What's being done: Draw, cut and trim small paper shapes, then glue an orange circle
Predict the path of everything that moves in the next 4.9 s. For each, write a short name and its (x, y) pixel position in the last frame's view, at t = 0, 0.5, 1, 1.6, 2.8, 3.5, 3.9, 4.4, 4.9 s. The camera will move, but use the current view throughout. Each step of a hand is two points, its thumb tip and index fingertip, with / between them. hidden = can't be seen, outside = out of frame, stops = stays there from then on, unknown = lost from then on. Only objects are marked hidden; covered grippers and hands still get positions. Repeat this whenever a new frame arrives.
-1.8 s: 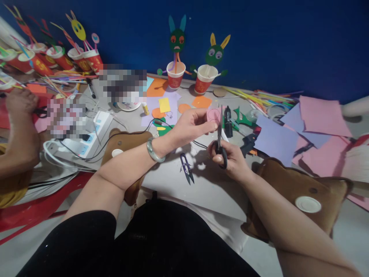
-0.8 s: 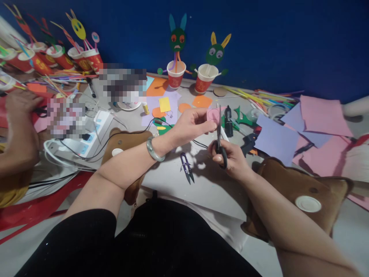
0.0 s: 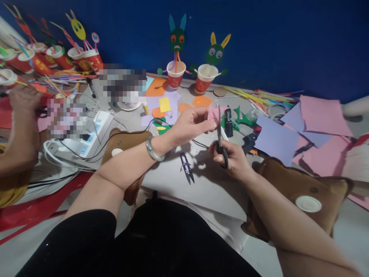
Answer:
small pink paper piece: (214, 114) (216, 113) (217, 113) (218, 113) (219, 114) (220, 119) stops
left hand: (229, 124)/(211, 126) (228, 122)/(204, 126) (227, 119)/(202, 124) (225, 119)/(203, 123) (227, 114)/(205, 120) (226, 120)/(204, 125) stops

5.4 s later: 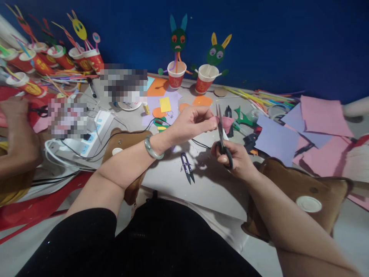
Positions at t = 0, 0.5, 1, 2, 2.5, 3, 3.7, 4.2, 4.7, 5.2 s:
black-handled scissors: (221, 139) (222, 139) (222, 139) (221, 139) (221, 139) (221, 138) (242, 130) (236, 129) stops
small pink paper piece: (220, 121) (219, 120) (217, 118) (214, 115) (212, 114) (212, 114) (221, 125) (217, 128) (219, 136) (221, 141)
left hand: (228, 121)/(205, 126) (229, 121)/(206, 126) (227, 118)/(207, 125) (226, 115)/(204, 123) (224, 112)/(204, 120) (222, 110)/(202, 118) (231, 121)/(211, 126) (227, 128)/(209, 129) (231, 128)/(212, 138) (232, 143)/(211, 141)
right hand: (211, 156)/(218, 156) (212, 157)/(218, 157) (213, 158)/(219, 157) (210, 156)/(216, 156) (208, 157)/(215, 156) (209, 156)/(216, 157) (215, 140)/(225, 147) (212, 137)/(223, 146) stops

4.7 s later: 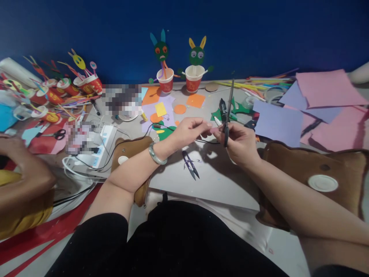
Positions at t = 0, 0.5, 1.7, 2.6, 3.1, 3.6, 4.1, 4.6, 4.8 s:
black-handled scissors: (228, 120) (226, 122) (216, 133) stops
small pink paper piece: (212, 129) (214, 133) (210, 117) stops
left hand: (219, 120)/(206, 132) (223, 133)/(206, 135) (215, 113)/(204, 123) (216, 113)/(202, 121) (213, 114)/(203, 122) (214, 114)/(203, 121) (213, 114)/(202, 121) stops
right hand: (206, 131)/(216, 135) (204, 133)/(216, 137) (207, 148)/(208, 146) (205, 147)/(210, 147) (205, 147)/(211, 147) stops

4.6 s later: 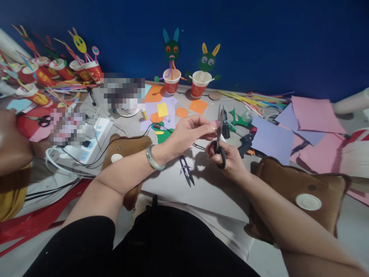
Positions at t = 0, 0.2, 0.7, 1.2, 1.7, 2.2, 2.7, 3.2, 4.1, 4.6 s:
small pink paper piece: (215, 124) (215, 124) (215, 123) (214, 123) (213, 123) (213, 123) (212, 122) (211, 122) (209, 120) (208, 120)
left hand: (218, 122)/(208, 129) (217, 122)/(207, 128) (215, 122)/(206, 127) (215, 122)/(206, 126) (214, 120)/(205, 125) (217, 121)/(205, 125) (217, 119)/(202, 124) (215, 119)/(203, 123) (216, 117)/(201, 120) (217, 116)/(201, 120)

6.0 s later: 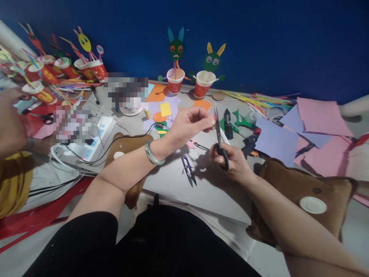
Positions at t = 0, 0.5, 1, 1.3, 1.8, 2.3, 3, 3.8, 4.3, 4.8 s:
black-handled scissors: (219, 141) (219, 141) (220, 141) (221, 140) (242, 130) (236, 131) (243, 132) (221, 144) stops
small pink paper piece: (213, 119) (212, 119) (212, 118) (212, 118) (217, 139) (219, 142) (223, 132) (220, 125) stops
left hand: (227, 117)/(207, 122) (225, 115)/(207, 121) (224, 113)/(205, 120) (223, 112)/(205, 120) (217, 139)/(211, 142) (214, 138)/(212, 144) (229, 132)/(215, 136) (222, 126)/(210, 131) (228, 123)/(212, 131) (224, 121)/(211, 130)
right hand: (211, 157)/(214, 158) (209, 157)/(215, 158) (209, 156)/(215, 158) (212, 155)/(215, 157) (219, 141)/(222, 149) (211, 142)/(220, 147) (223, 145)/(220, 148) (213, 158)/(208, 156) (209, 156)/(208, 156) (208, 155)/(207, 155)

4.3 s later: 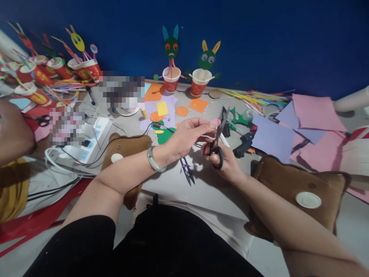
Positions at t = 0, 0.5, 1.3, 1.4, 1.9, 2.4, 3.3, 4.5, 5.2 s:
left hand: (224, 121)/(208, 130) (220, 119)/(208, 129) (213, 120)/(207, 128) (213, 119)/(207, 128) (213, 122)/(208, 128) (212, 124)/(207, 128) (212, 122)/(207, 127) (213, 119)/(206, 126) (212, 118)/(204, 124)

